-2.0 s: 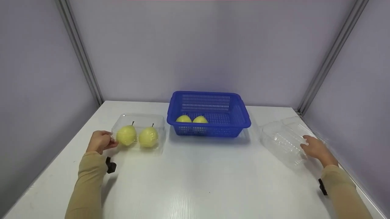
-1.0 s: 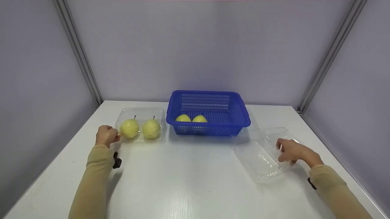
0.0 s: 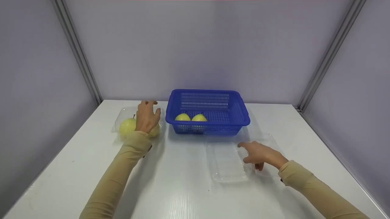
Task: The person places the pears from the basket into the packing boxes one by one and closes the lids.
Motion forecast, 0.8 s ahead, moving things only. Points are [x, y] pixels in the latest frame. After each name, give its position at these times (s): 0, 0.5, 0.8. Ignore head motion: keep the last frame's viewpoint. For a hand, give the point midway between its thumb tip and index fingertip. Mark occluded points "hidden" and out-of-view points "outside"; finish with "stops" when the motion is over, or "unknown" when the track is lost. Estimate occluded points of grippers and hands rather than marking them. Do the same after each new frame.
clear plastic clamshell box: [243, 158] [234, 160] hidden
left hand: [157, 106] [186, 113] unknown
right hand: [241, 152] [232, 157] unknown

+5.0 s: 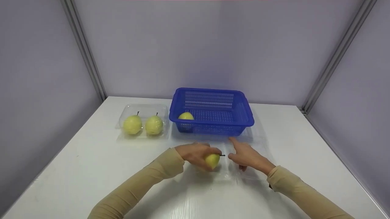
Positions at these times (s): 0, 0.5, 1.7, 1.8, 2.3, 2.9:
left hand: [216, 163] [217, 167] [221, 164] [221, 164] [217, 149] unknown

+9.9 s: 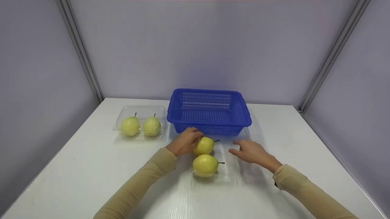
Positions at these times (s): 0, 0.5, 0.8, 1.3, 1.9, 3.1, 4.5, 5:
clear plastic clamshell box: [232, 160] [232, 160] [234, 160] [235, 161] [235, 158] [217, 156] [220, 158] [216, 151]
yellow pear: [205, 165] [205, 165] [205, 165] [205, 165] [205, 165] [205, 165] [224, 172] [228, 159]
yellow pear: [204, 146] [204, 146] [204, 146] [204, 146] [204, 146] [204, 146] [205, 152] [202, 154]
left hand: [200, 139] [193, 134] [193, 136] [192, 135] [193, 137] [193, 137] [191, 144] [187, 149]
right hand: [231, 147] [249, 145] [256, 143] [267, 137] [265, 125] [202, 159] [218, 171] [229, 160]

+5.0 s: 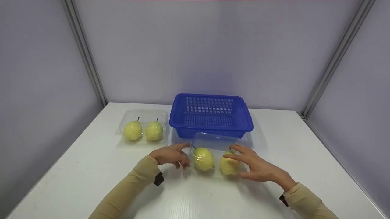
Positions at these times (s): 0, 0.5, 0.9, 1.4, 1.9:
right hand: [231, 165] [237, 153] [242, 156] [241, 158] unknown

